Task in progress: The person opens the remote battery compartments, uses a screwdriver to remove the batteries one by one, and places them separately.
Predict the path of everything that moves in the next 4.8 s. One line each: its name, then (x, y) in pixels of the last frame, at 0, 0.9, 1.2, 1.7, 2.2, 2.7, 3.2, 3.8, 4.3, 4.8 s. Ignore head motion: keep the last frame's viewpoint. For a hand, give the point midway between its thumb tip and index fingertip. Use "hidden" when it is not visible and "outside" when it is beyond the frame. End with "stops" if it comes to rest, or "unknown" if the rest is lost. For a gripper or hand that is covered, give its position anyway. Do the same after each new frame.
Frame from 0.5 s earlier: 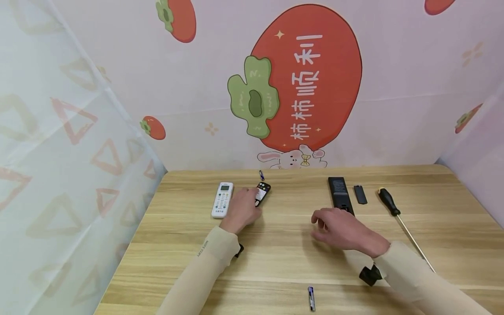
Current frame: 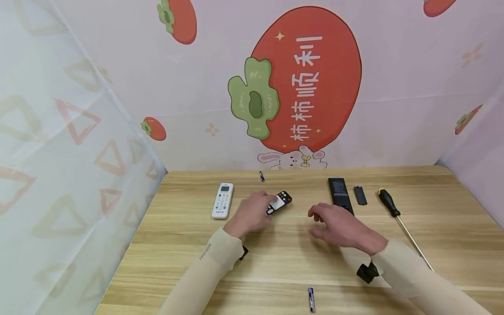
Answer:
black remote with white buttons: (273, 206) (290, 219) (292, 220) (294, 222) (295, 218) (296, 213) stops
left hand: (269, 208) (286, 221) (288, 224) (288, 225) (286, 220) (281, 216) (282, 217) (283, 215) (285, 212) (285, 211)
right hand: (306, 225) (296, 217) (297, 220) (299, 224) (301, 221) (304, 215) stops

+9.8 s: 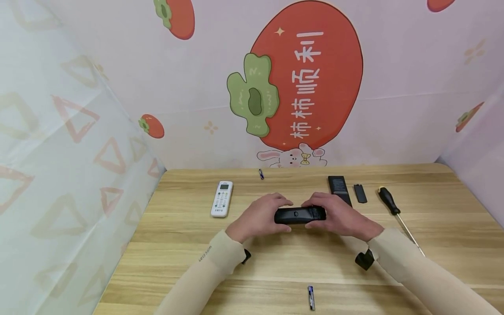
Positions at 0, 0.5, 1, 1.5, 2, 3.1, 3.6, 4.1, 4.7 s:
black remote with white buttons: (299, 214) (301, 214) (302, 212) (300, 208) (299, 204) (301, 206) (300, 206) stops
left hand: (289, 218) (289, 218) (288, 218) (287, 214) (288, 211) (293, 217) (290, 206) (291, 202) (289, 202)
right hand: (300, 219) (301, 219) (302, 214) (306, 199) (308, 197) (305, 190) (300, 190) (293, 191) (292, 187)

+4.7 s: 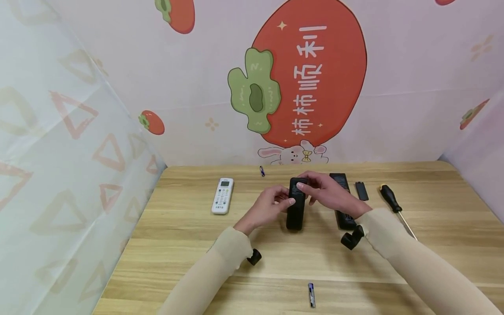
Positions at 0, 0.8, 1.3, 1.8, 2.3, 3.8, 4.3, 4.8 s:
left hand: (290, 199) (284, 195) (286, 200) (284, 203) (282, 204) (285, 213) stops
right hand: (293, 185) (302, 198) (307, 208) (307, 211) (306, 212) (291, 217) (287, 217) (287, 218)

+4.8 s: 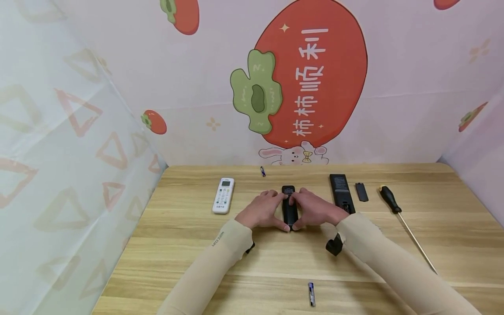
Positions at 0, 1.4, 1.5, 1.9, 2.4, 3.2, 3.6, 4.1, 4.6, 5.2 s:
black battery cover: hidden (292, 215) (292, 215) (298, 207) (315, 194) (322, 189) stops
right hand: (287, 218) (290, 209) (290, 209) (296, 200) (313, 188) (320, 183) (319, 183) (320, 182) (326, 182) (346, 184)

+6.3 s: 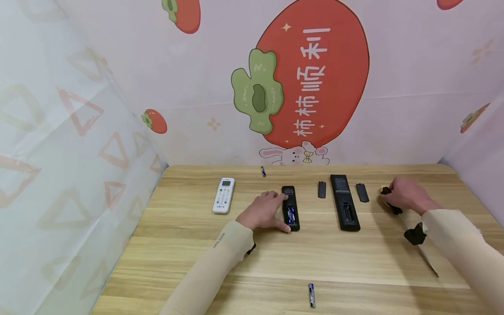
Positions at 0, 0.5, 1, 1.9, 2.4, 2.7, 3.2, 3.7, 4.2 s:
black and yellow screwdriver: (402, 221) (401, 219) (399, 216) (349, 177) (327, 173) (319, 173) (310, 181) (308, 178) (307, 171)

